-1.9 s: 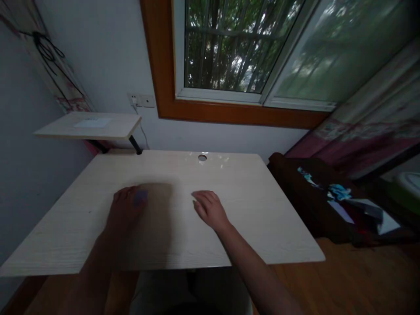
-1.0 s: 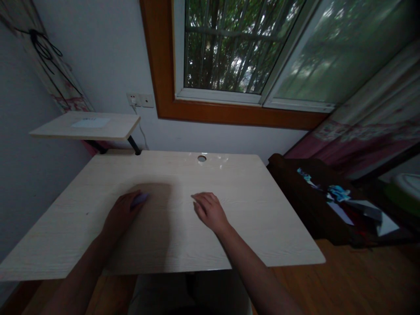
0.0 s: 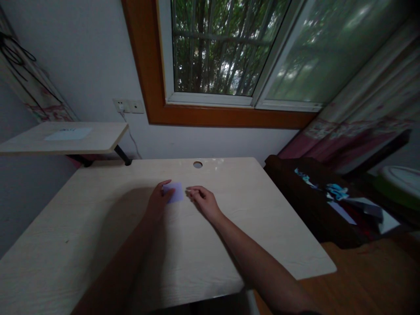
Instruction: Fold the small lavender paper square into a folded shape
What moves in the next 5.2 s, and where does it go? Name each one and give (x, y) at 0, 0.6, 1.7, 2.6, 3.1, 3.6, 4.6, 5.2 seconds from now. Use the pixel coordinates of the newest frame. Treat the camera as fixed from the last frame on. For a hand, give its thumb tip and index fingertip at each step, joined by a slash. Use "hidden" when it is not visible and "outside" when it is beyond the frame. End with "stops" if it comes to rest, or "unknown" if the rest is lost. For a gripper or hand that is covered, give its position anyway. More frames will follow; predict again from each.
small lavender paper square: (173, 192) (178, 192) (179, 194) (181, 193) (181, 191) (183, 191) (181, 195) (183, 198)
left hand: (174, 190)/(171, 182) (173, 190)/(172, 185) (173, 194)/(173, 186) (173, 198)/(174, 192) (175, 198)/(175, 192) (179, 199)/(178, 197) (176, 194)/(174, 189) (178, 197)/(177, 194)
right hand: (192, 192)/(189, 190) (189, 192)/(191, 184) (188, 192)/(185, 192) (193, 194)/(188, 191) (186, 197)/(184, 194) (187, 195)/(186, 197) (184, 197)/(187, 193) (183, 198)/(187, 186)

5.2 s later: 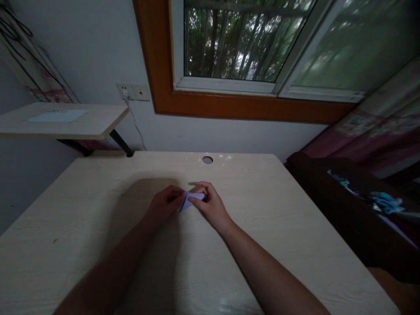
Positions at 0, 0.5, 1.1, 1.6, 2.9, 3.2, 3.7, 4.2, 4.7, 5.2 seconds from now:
small lavender paper square: (190, 199) (189, 200) (189, 194) (185, 189) (189, 187) (188, 188) (191, 189) (193, 193) (188, 205) (187, 193)
left hand: (184, 198)/(183, 194) (182, 194)/(183, 195) (182, 194)/(182, 195) (175, 187)/(175, 185) (184, 198)/(181, 193) (183, 197)/(178, 194) (185, 199)/(183, 196) (183, 201)/(184, 195) (182, 196)/(181, 190) (175, 189)/(173, 184)
right hand: (191, 199)/(195, 185) (191, 198)/(196, 184) (197, 193)/(201, 182) (195, 197)/(192, 188) (195, 194)/(194, 196) (196, 194)/(195, 192) (197, 194)/(201, 193) (198, 193)/(206, 177) (191, 202)/(195, 181) (194, 197)/(195, 183)

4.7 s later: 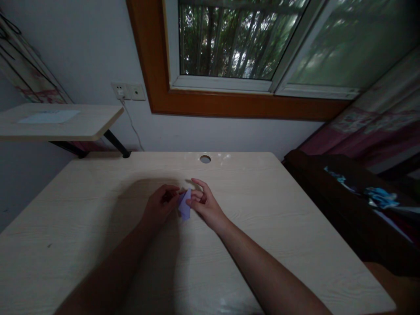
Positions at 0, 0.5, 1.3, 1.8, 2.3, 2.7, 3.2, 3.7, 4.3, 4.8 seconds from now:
small lavender paper square: (185, 206) (184, 193) (185, 188) (186, 189) (187, 192) (187, 194) (186, 200) (186, 200) (189, 201) (189, 202)
left hand: (179, 197)/(178, 191) (172, 190)/(170, 185) (178, 198)/(179, 194) (180, 197)/(179, 196) (181, 199)/(181, 194) (183, 201)/(180, 193) (181, 198)/(180, 193) (180, 198)/(179, 191) (183, 200)/(181, 195) (185, 202)/(183, 196)
right hand: (188, 202)/(193, 181) (192, 198)/(192, 183) (192, 195)/(191, 192) (193, 194)/(192, 198) (190, 195)/(192, 199) (191, 193)/(196, 195) (188, 198)/(193, 198) (187, 199)/(192, 192) (191, 197)/(195, 186) (191, 198)/(195, 186)

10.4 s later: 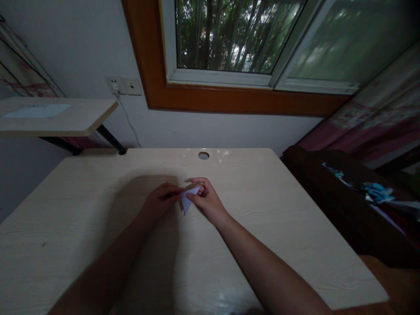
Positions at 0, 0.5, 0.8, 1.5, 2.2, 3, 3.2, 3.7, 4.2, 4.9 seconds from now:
left hand: (180, 196)/(183, 192) (180, 196)/(183, 193) (181, 196)/(182, 193) (181, 196)/(182, 192) (180, 196)/(177, 198) (180, 197)/(182, 194) (180, 197)/(183, 194) (180, 196)/(182, 192) (182, 197)/(178, 199) (180, 196)/(175, 200)
right hand: (188, 195)/(192, 183) (187, 196)/(192, 182) (187, 196)/(192, 182) (187, 196)/(192, 183) (187, 197)/(192, 183) (188, 197)/(192, 183) (188, 197)/(192, 183) (188, 196)/(192, 182) (187, 197)/(192, 183) (194, 188)/(200, 180)

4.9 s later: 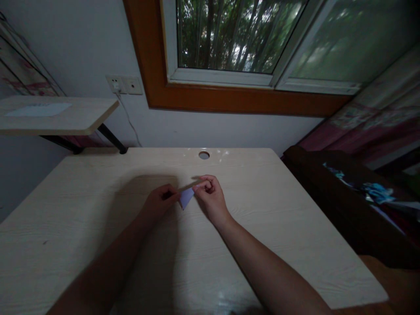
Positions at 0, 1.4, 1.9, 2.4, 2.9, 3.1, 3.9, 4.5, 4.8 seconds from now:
left hand: (180, 195)/(176, 199) (182, 196)/(179, 198) (181, 196)/(184, 193) (181, 196)/(183, 193) (181, 196)/(184, 193) (181, 197)/(185, 192) (182, 198)/(185, 194) (181, 196)/(180, 194) (181, 196)/(179, 198)
right hand: (194, 188)/(201, 179) (189, 193)/(194, 181) (189, 195)/(194, 182) (189, 195)/(193, 182) stops

